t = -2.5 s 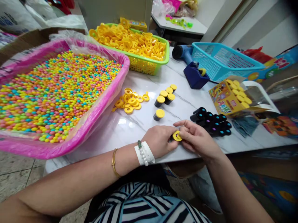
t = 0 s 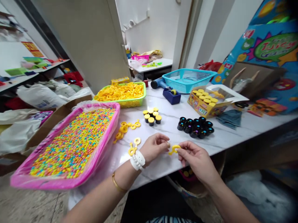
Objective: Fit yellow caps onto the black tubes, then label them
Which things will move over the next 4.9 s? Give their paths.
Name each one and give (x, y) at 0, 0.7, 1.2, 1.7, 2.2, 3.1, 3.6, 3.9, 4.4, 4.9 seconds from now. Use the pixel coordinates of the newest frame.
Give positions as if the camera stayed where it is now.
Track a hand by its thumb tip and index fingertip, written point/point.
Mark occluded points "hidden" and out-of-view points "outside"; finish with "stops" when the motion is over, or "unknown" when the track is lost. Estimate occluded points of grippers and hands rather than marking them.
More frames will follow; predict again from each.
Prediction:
black tube: (181, 126) (169, 144) (169, 149) (169, 149) (166, 149) (167, 148) (156, 130) (158, 126) stops
yellow hinged cap: (175, 149) (184, 154) (170, 147) (170, 148) (168, 148) (169, 148) (156, 128) (159, 123) stops
yellow hinged cap: (137, 142) (137, 142) (137, 142) (137, 142) (137, 142) (137, 142) (147, 143) (153, 143) (164, 144) (199, 162)
left hand: (170, 143)/(168, 139) (172, 147)/(170, 141) (172, 152)/(171, 148) (171, 153)/(169, 151) (172, 153)/(170, 145) (174, 154)/(171, 148) (155, 143)/(155, 135) unknown
right hand: (176, 148)/(176, 149) (185, 154)/(180, 147) (169, 145)/(170, 144) (169, 145)/(170, 144) (165, 145)/(170, 143) (164, 143)/(167, 142) (154, 134)/(159, 131) (157, 137)/(163, 130) (160, 147)/(160, 140) (202, 160)/(199, 160)

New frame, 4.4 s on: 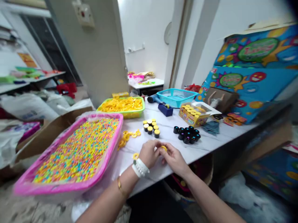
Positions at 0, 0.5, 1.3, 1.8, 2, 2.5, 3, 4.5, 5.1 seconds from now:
black tube: (176, 129) (176, 129) (167, 148) (164, 154) (164, 154) (163, 155) (164, 154) (161, 131) (162, 130)
yellow hinged cap: (163, 149) (193, 161) (180, 154) (166, 150) (167, 153) (166, 153) (167, 152) (161, 129) (162, 128)
yellow hinged cap: (136, 157) (136, 157) (136, 157) (136, 157) (136, 157) (136, 157) (136, 157) hidden (181, 161)
left hand: (158, 146)/(160, 145) (179, 138)/(184, 131) (170, 152)/(170, 147) (167, 158)/(165, 157) (168, 157)/(166, 157) (168, 152)/(166, 157) (170, 156)/(168, 149) (146, 157)/(144, 151) (184, 150)/(180, 153)
right hand: (161, 148)/(160, 144) (194, 157)/(192, 159) (181, 154)/(179, 152) (165, 147)/(169, 148) (166, 149)/(169, 150) (165, 149)/(169, 151) (167, 148)/(170, 148) (159, 135)/(162, 131) (180, 164)/(180, 162)

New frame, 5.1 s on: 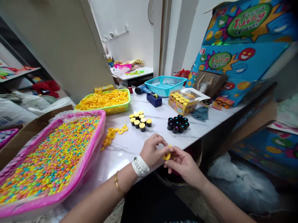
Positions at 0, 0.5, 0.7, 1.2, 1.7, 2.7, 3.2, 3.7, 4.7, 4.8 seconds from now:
black tube: hidden (170, 126) (169, 125) (161, 135) (149, 148) (149, 149) (147, 148) (148, 149) (140, 127) (141, 126)
yellow hinged cap: (167, 155) (166, 142) (165, 142) (164, 157) (150, 147) (151, 149) (150, 147) (150, 147) (140, 125) (141, 124)
left hand: (169, 144)/(166, 147) (166, 126)/(165, 126) (171, 129)/(167, 124) (164, 139)/(161, 134) (155, 152)/(153, 149) (150, 142)/(150, 152) (155, 152)/(153, 145) (155, 152)/(154, 149) (142, 131)/(134, 122) (142, 133)/(133, 124)
right hand: (165, 159)/(166, 156) (172, 147)/(171, 146) (167, 152)/(167, 143) (168, 163)/(162, 159) (149, 146)/(150, 142) (148, 144)/(153, 144) (154, 146)/(157, 145) (146, 144)/(150, 143) (147, 129)/(151, 118) (152, 131)/(156, 119)

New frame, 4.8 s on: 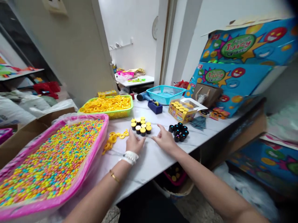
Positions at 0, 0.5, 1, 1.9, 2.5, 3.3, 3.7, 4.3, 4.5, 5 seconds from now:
black tube: hidden hidden hidden hidden (147, 152) (127, 173) (111, 186) (113, 190) (115, 186) (116, 187)
yellow hinged cap: hidden hidden hidden hidden hidden hidden hidden (119, 166) (126, 170) (134, 188)
bunch of uncapped black tubes: (179, 132) (179, 132) (178, 132) (153, 144) (155, 147) stops
left hand: (144, 138)/(135, 129) (181, 145)/(164, 120) (180, 141)/(171, 126) (156, 157)/(147, 137) (152, 157)/(143, 149) (130, 177)/(127, 173) (117, 188)/(111, 184) (118, 192)/(114, 183) (120, 191)/(117, 182) (121, 191)/(117, 183)
right hand: (154, 137)/(158, 125) (189, 141)/(192, 119) (179, 141)/(176, 121) (154, 155)/(153, 130) (163, 154)/(172, 134) (132, 167)/(129, 160) (116, 153)/(109, 147) (124, 181)/(120, 167) (130, 185)/(125, 168) (134, 196)/(133, 184)

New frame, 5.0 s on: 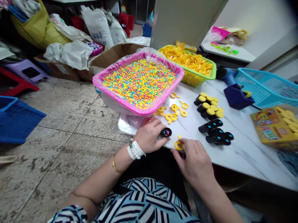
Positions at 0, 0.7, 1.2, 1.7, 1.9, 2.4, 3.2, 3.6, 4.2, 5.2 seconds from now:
black tube: (166, 133) (166, 136) (164, 137) (164, 137) (164, 137) (165, 137) (165, 137) (164, 137) (194, 112) (194, 112)
yellow hinged cap: (179, 145) (181, 145) (169, 136) (167, 136) (168, 136) (168, 134) (168, 137) (168, 137) (189, 110) (189, 110)
yellow hinged cap: hidden hidden hidden hidden hidden hidden hidden hidden (172, 116) (181, 145)
left hand: (169, 138)/(167, 130) (170, 143)/(170, 135) (171, 143)/(168, 138) (172, 143)/(168, 138) (172, 143)/(167, 138) (173, 141)/(172, 134) (172, 142)/(168, 138) (167, 143)/(166, 137) (169, 124)/(171, 122) (206, 133)/(205, 124)
right hand: (176, 150)/(179, 142) (181, 145)/(183, 142) (172, 134)/(176, 136) (169, 135)/(175, 135) (170, 135)/(176, 136) (170, 134)/(176, 136) (167, 135)/(169, 132) (169, 142)/(169, 135) (190, 126)/(190, 118) (184, 150)/(180, 150)

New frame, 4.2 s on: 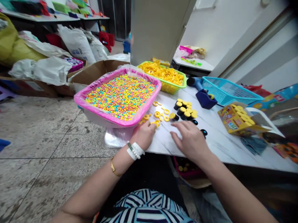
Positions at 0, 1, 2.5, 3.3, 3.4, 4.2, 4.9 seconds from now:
black tube: hidden (186, 128) (161, 139) (161, 137) (162, 138) (166, 129) (174, 110)
yellow hinged cap: (156, 123) (167, 148) (164, 139) (164, 137) (165, 137) (170, 127) (177, 107)
left hand: (154, 130)/(156, 129) (186, 133)/(184, 125) (161, 135)/(161, 140) (167, 142)/(166, 134) (166, 143)/(166, 136) (160, 143)/(163, 130) (162, 140)/(164, 135)
right hand: (171, 129)/(170, 122) (170, 152)/(166, 153) (164, 135)/(167, 138) (167, 135)/(169, 135) (172, 134)/(168, 135) (170, 131)/(166, 127) (176, 109)/(171, 105)

